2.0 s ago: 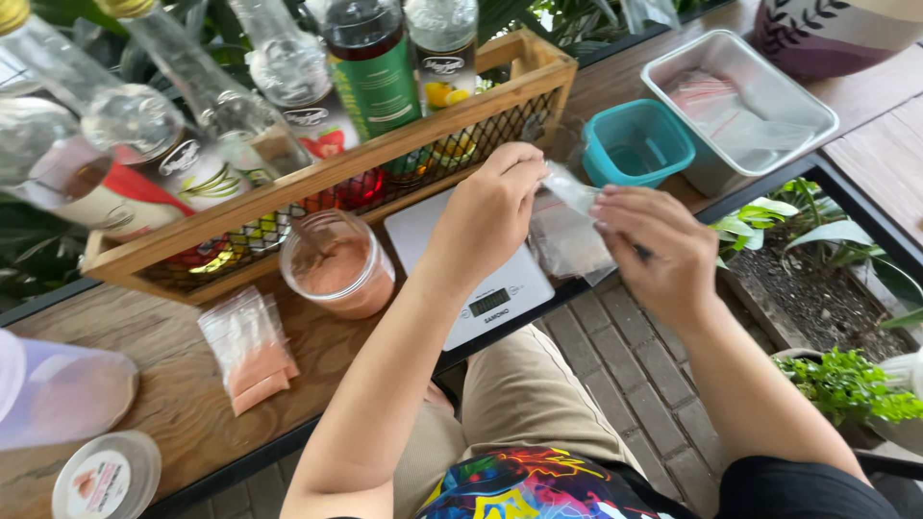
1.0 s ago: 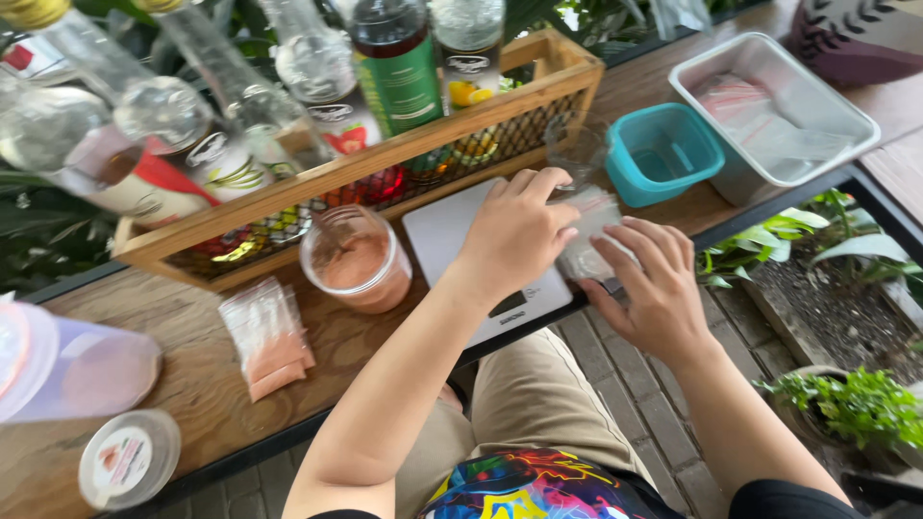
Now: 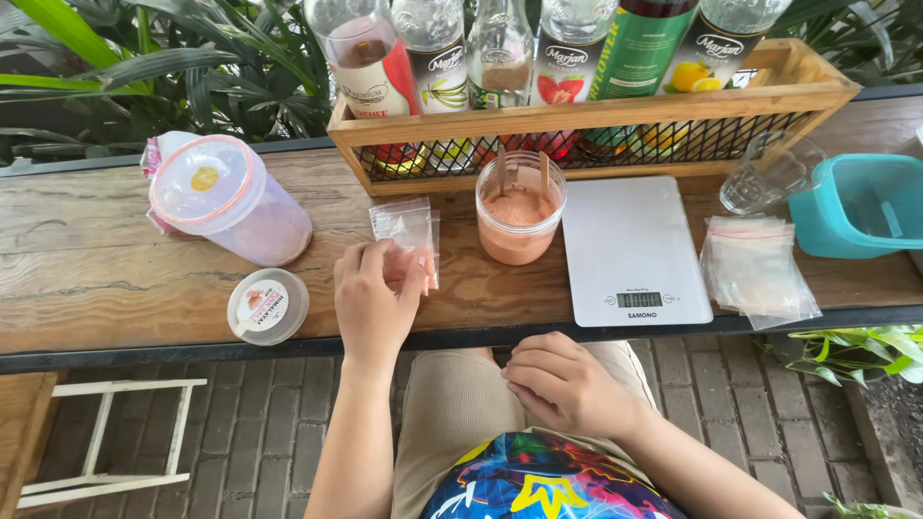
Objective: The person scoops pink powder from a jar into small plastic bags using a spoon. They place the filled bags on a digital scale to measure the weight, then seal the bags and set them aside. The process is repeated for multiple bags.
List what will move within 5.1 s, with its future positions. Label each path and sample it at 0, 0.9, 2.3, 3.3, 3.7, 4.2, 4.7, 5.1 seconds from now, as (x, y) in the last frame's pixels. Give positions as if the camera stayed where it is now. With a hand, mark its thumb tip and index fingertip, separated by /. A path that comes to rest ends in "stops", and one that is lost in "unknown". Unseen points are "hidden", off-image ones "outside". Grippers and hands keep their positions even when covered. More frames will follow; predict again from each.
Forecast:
small zip bag for pink powder: (405, 245) (468, 267) (523, 309) (594, 307) (609, 197) (580, 149) (567, 152) (558, 151)
left hand: (415, 261)/(392, 246) (456, 288)/(409, 260) (520, 306)/(512, 326) (570, 278)/(544, 295) (575, 172)/(574, 179) (528, 160)/(522, 162) (525, 154)/(533, 143) (517, 147)/(519, 153)
right hand: (510, 385)/(506, 376) (534, 363)/(533, 344) (529, 326)/(551, 298) (577, 341)/(582, 297) (620, 213)/(627, 195) (592, 163)/(608, 152) (587, 163)/(595, 153) (584, 155)/(596, 145)

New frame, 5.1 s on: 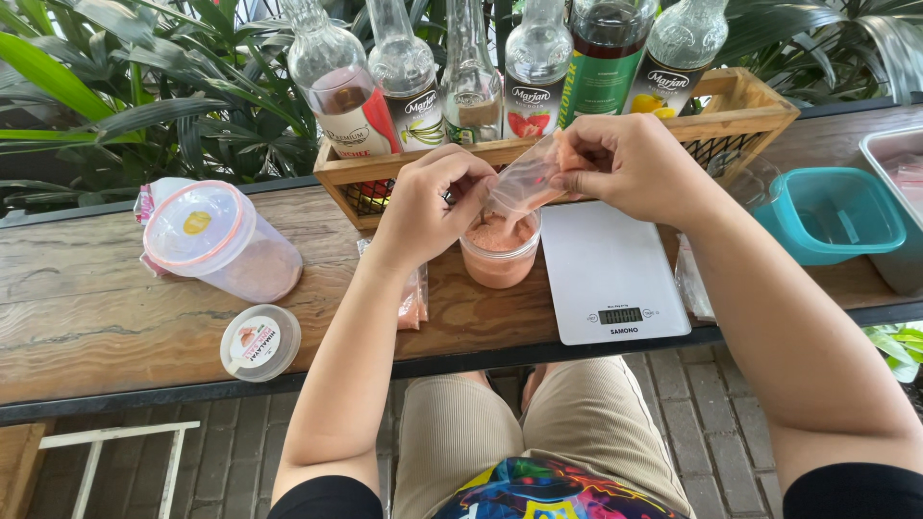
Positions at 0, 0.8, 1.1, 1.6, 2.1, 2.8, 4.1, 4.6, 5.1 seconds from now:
small zip bag for pink powder: (531, 177) (523, 179) (521, 177) (516, 176) (507, 188) (507, 193) (502, 174) (496, 195) (507, 192)
left hand: (492, 176)/(494, 182) (481, 178)/(484, 188) (480, 176)/(483, 186) (477, 177)/(477, 184) (473, 189)/(474, 198) (476, 209)/(474, 217) (461, 192)/(463, 201) (462, 192)/(464, 199) (484, 211)/(472, 200)
right hand: (556, 180)/(566, 171) (552, 178)/(552, 163) (551, 174)/(551, 155) (547, 171)/(547, 155) (534, 184)/(535, 171) (537, 194)/(536, 175) (519, 203)/(524, 162) (522, 185)/(526, 169) (535, 178)/(537, 170)

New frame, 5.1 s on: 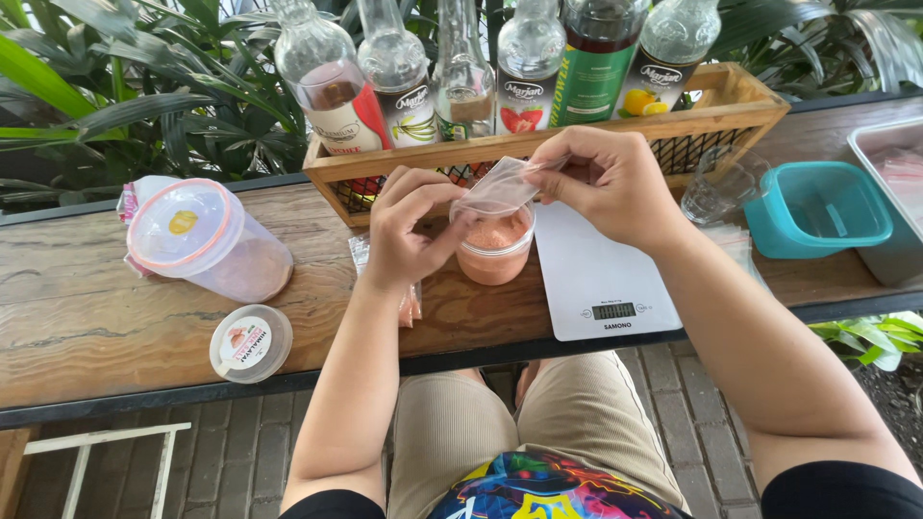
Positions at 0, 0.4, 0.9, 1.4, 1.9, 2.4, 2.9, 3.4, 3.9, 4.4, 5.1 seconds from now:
small zip bag for pink powder: (499, 189) (604, 202) (732, 261) (731, 264) (711, 266) stops
small zip bag for pink powder: (408, 300) (408, 300) (408, 300) (408, 300) (408, 300) (368, 303) (566, 291) (601, 239) (601, 242) stops
left hand: (476, 209)/(465, 198) (542, 204)/(549, 202) (688, 256)/(690, 257) (672, 259)/(675, 272) (459, 352)/(473, 350) (379, 319)/(371, 315) (561, 319)/(553, 314) (596, 264)/(579, 228) (599, 263)/(584, 231) (480, 331)/(475, 344) (485, 324)/(475, 340)
right hand: (527, 175)/(529, 167) (645, 214)/(643, 209) (754, 292)/(746, 287) (720, 310)/(732, 297) (551, 448)/(557, 446) (502, 448)/(499, 435) (565, 334)/(579, 308) (632, 260)/(636, 242) (622, 260)/(618, 261) (702, 332)/(706, 333) (684, 309)/(685, 314)

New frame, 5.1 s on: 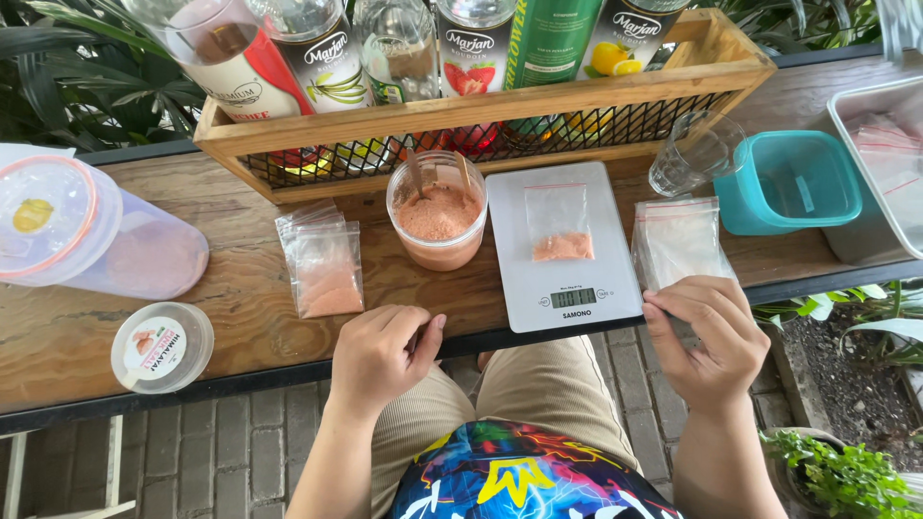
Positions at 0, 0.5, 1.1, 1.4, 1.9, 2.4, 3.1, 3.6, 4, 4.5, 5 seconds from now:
small zip bag for pink powder: (558, 223) (558, 223) (561, 222) (561, 226) (558, 231) (583, 240) (597, 204) (567, 154) (506, 163) (471, 164) (457, 173)
left hand: (435, 315)/(424, 332) (437, 315)/(424, 333) (439, 322)/(428, 332) (439, 322)/(428, 334) (508, 322)/(498, 318) (578, 245)/(577, 231) (578, 188)/(567, 201) (519, 175)/(502, 170) (451, 149)/(448, 148) (421, 164)/(417, 167) (405, 169)/(399, 158)
right hand: (650, 297)/(650, 302) (639, 261)/(637, 255) (566, 204)/(562, 168) (576, 193)/(564, 166) (577, 187)/(580, 186) (595, 236)/(590, 210) (601, 203)/(613, 155) (568, 192)/(589, 180) (526, 185)/(538, 145) (515, 168)/(520, 143) (502, 171)/(502, 155)

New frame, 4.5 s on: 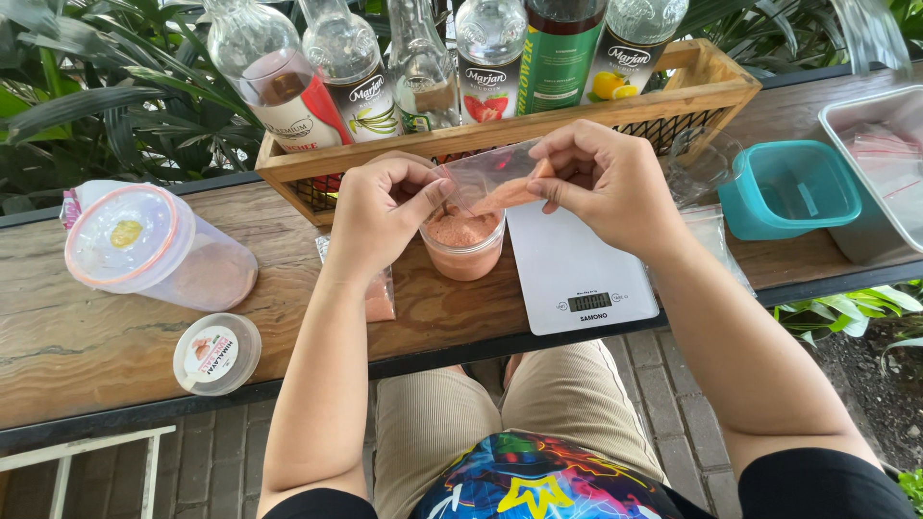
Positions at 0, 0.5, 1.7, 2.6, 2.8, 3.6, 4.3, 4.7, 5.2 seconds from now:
small zip bag for pink powder: (493, 180) (482, 188) (469, 189) (461, 171) (456, 171) (436, 162) (442, 163) (449, 166) (488, 176)
left hand: (450, 183)/(446, 186) (436, 186)/(431, 177) (426, 210)/(426, 209) (429, 194)/(436, 195) (430, 193)/(437, 193) (424, 190)/(431, 189) (416, 189)/(421, 187) (424, 192)/(429, 191) (478, 194)/(457, 147)
right hand: (532, 182)/(536, 160) (521, 185)/(521, 170) (505, 156)/(501, 160) (495, 191)/(491, 155) (482, 196)/(487, 172) (473, 204)/(469, 181) (487, 207)/(482, 165) (485, 212)/(482, 158) (509, 164)/(507, 154)

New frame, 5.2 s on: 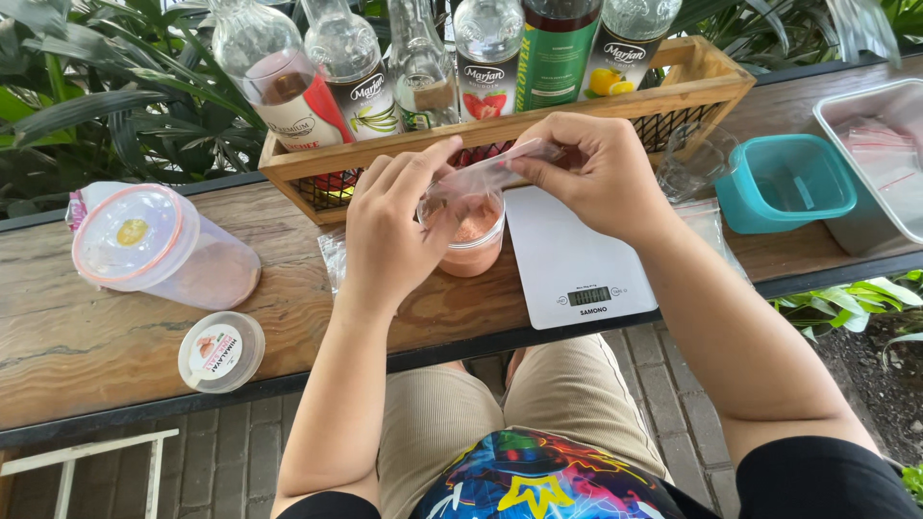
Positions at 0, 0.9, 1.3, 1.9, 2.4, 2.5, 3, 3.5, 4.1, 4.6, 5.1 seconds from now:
small zip bag for pink powder: (487, 173) (722, 229) (696, 247) (700, 244) (692, 239) stops
small metal spoon: hidden (442, 193) (442, 193) (442, 193) (442, 193) (443, 193) (446, 201) (472, 225) (465, 207) (483, 217) (424, 197)
left hand: (478, 190)/(456, 144) (696, 211)/(711, 186) (667, 225)/(673, 210) (685, 209)/(690, 207) (472, 239)/(395, 183) (491, 258)/(405, 179) (498, 249)/(419, 178) (495, 248)/(422, 181) (492, 247)/(424, 182) (487, 251)/(413, 178) (397, 239)/(388, 184)
right hand: (508, 160)/(506, 150) (733, 249)/(754, 251) (710, 274)/(747, 240) (688, 275)/(692, 267) (513, 190)/(508, 172) (460, 187)/(460, 178) (446, 182)/(449, 193) (480, 193)/(482, 202) (474, 184)/(473, 205) (487, 180)/(492, 200) (422, 181)/(428, 179)

